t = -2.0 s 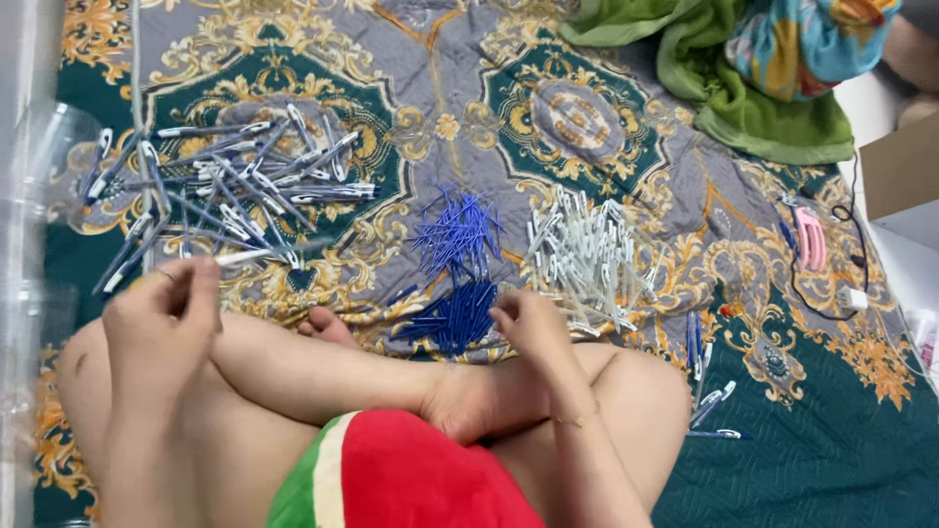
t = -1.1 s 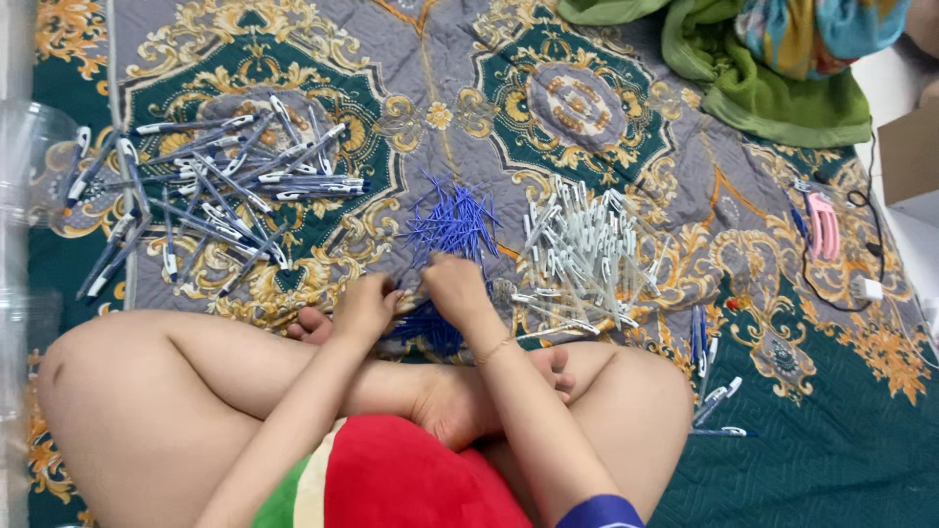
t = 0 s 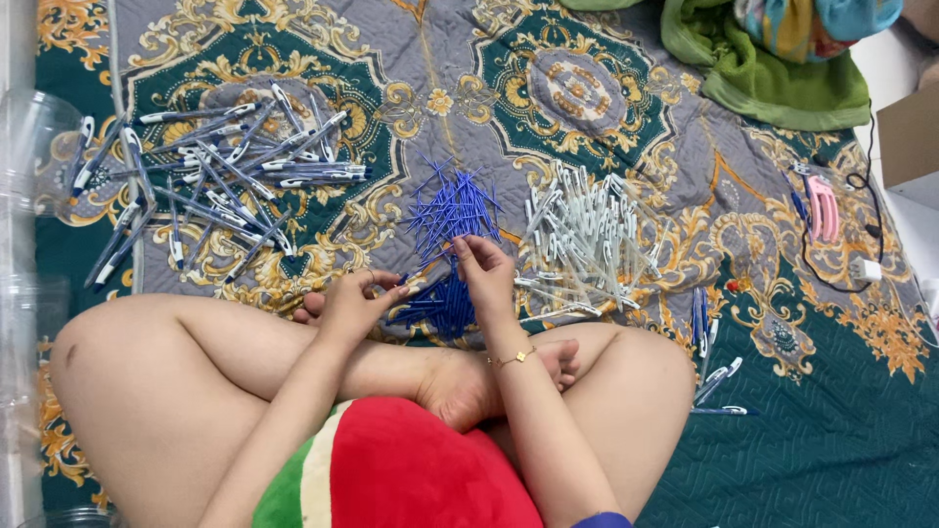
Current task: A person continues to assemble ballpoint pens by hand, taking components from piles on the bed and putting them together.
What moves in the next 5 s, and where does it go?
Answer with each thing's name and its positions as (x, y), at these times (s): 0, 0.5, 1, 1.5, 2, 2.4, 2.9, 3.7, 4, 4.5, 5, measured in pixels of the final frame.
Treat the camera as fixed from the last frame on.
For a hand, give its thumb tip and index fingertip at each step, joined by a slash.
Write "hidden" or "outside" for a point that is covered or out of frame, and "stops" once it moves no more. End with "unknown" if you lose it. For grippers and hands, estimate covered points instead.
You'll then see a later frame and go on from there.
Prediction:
thin blue ink refill: (439, 252) (450, 270) (417, 275) (413, 278) (437, 262) stops
right hand: (457, 238)/(456, 237) (436, 263)/(434, 266) (420, 274)/(423, 276) (418, 279)/(419, 278) (480, 236)/(476, 229) (478, 236)/(471, 231) (469, 240)/(458, 234) (467, 240)/(456, 236) (476, 238)/(464, 233) stops

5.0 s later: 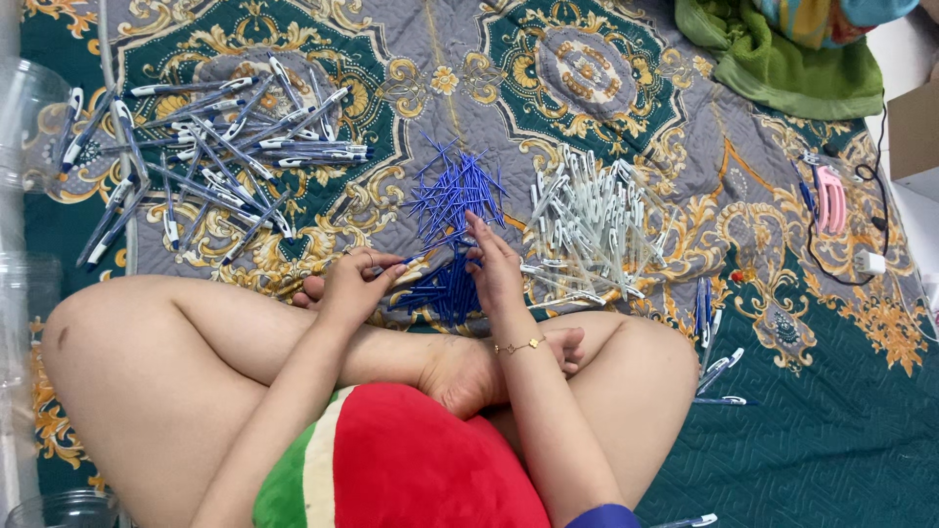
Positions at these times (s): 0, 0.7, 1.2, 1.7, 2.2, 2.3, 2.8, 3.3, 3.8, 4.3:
right hand: (477, 220)/(471, 215) (469, 223)/(462, 217) (457, 231)/(452, 227) (453, 231)/(451, 230) (428, 249)/(427, 250) (442, 235)/(439, 233) (457, 228)/(450, 225) (453, 229)/(447, 226) (432, 242)/(433, 240) (539, 278)/(535, 264)

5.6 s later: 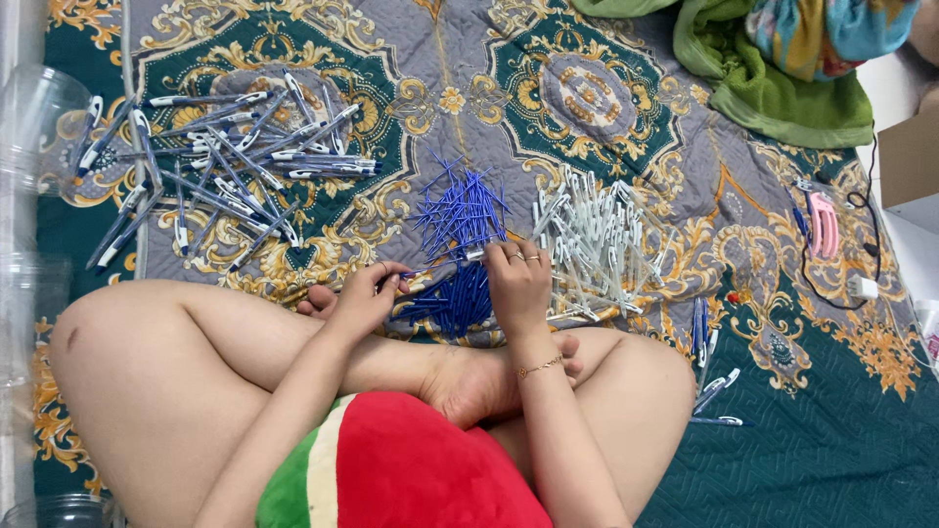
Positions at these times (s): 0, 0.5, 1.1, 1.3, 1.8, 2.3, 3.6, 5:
clear pen barrel with white clip: (494, 252) (493, 252) (493, 254) (493, 254) (484, 264) (474, 267) (440, 294) (410, 304)
left hand: (395, 277)/(412, 271) (397, 277)/(412, 272) (396, 281)/(412, 277) (397, 281)/(413, 277) (396, 282)/(413, 278) (396, 283)/(412, 278) (411, 274)/(403, 246) (322, 238)/(373, 226)
right hand: (484, 250)/(490, 251) (484, 252)/(490, 250) (484, 257)/(489, 251) (485, 258)/(487, 252) (477, 259)/(477, 261) (470, 266)/(470, 268) (417, 291)/(429, 295) (394, 306)/(399, 304)

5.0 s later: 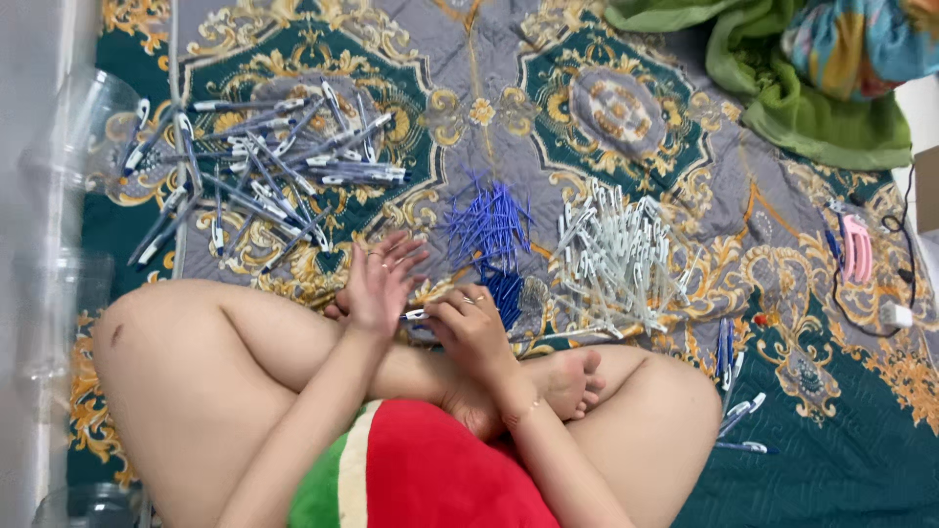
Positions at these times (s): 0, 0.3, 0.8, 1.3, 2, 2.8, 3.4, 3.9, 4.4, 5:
clear pen barrel with white clip: (437, 312) (467, 294) (317, 223) (215, 255) stops
dark blue pen grip section: hidden hidden hidden hidden (440, 301) (429, 281) (431, 283) (432, 283) (437, 286) (450, 295)
clear pen barrel with white clip: hidden hidden hidden hidden (553, 283) (507, 254) (503, 272) (503, 276) (502, 268) (510, 273)
left hand: (354, 244)/(403, 233) (442, 286)/(443, 292) (328, 230)/(313, 225) (445, 300)/(437, 287) (445, 309)/(443, 302) (433, 289)/(431, 287) (434, 292)/(431, 288) (440, 294)/(432, 286) (443, 296)/(441, 286) (455, 306)/(455, 292)
right hand: (423, 314)/(428, 313) (460, 298)/(467, 289) (551, 273)/(584, 242) (575, 294)/(575, 288) (539, 287)/(542, 285) (507, 256)/(502, 255) (498, 276)/(499, 269) (498, 274)/(496, 269) (480, 268)/(479, 265) (493, 263)/(498, 263)

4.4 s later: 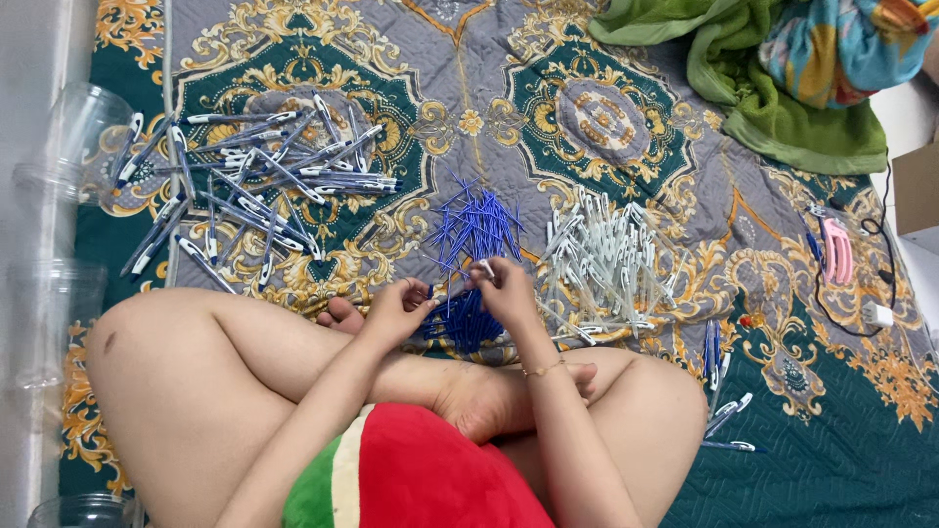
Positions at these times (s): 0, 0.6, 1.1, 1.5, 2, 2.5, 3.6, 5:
dark blue pen grip section: (427, 293) (440, 301) (441, 301) (440, 297) (432, 281) (426, 275) (384, 260) (422, 295)
thin blue ink refill: (459, 274) (465, 280) (459, 284) (454, 285) (458, 276) (456, 270) (410, 255) (468, 282)
clear pen barrel with white clip: (490, 274) (498, 279) (493, 276) (484, 277) (498, 270) (497, 270) (437, 241) (540, 284)
left hand: (433, 303)/(430, 293) (444, 313)/(444, 299) (445, 313)/(446, 298) (443, 309)/(445, 296) (438, 282)/(421, 277) (430, 276)/(413, 271) (386, 251)/(395, 256) (434, 287)/(430, 288)
right hand: (468, 275)/(468, 272) (480, 270)/(485, 269) (461, 266)/(478, 278) (452, 274)/(474, 283) (466, 261)/(467, 258) (467, 257)/(472, 257) (397, 262)/(400, 232) (518, 265)/(513, 266)

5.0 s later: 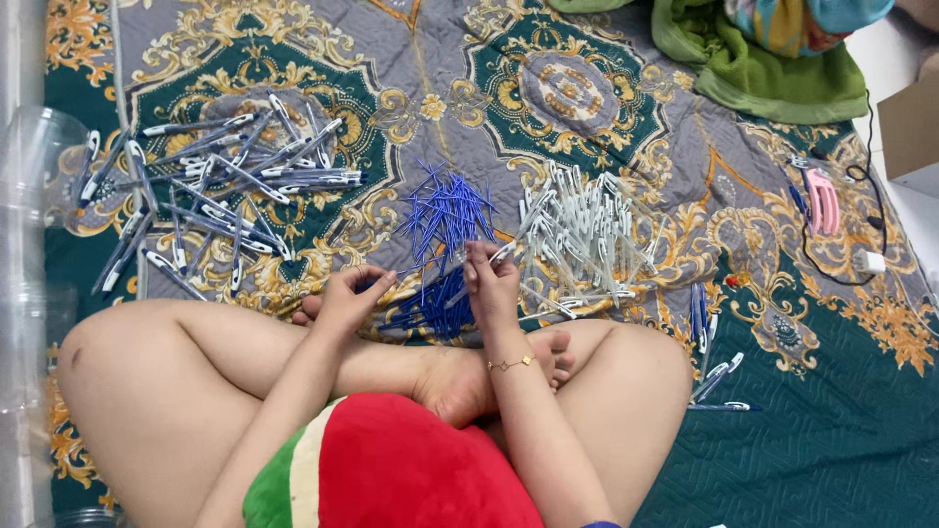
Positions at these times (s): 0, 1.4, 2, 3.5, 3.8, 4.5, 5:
clear pen barrel with white clip: (499, 257) (459, 274) (471, 264) (440, 283) (438, 286) stops
left hand: (395, 271)/(392, 272) (395, 275)/(393, 274) (395, 275)/(393, 274) (389, 289)/(386, 251) (389, 288)/(390, 253) (391, 279)/(395, 257) (392, 275)/(399, 253)
right hand: (475, 240)/(470, 241) (423, 267)/(430, 255) (467, 256)/(452, 259) (422, 280)/(410, 270) (422, 282)/(409, 272) (407, 288)/(398, 270) (395, 294)/(396, 287)

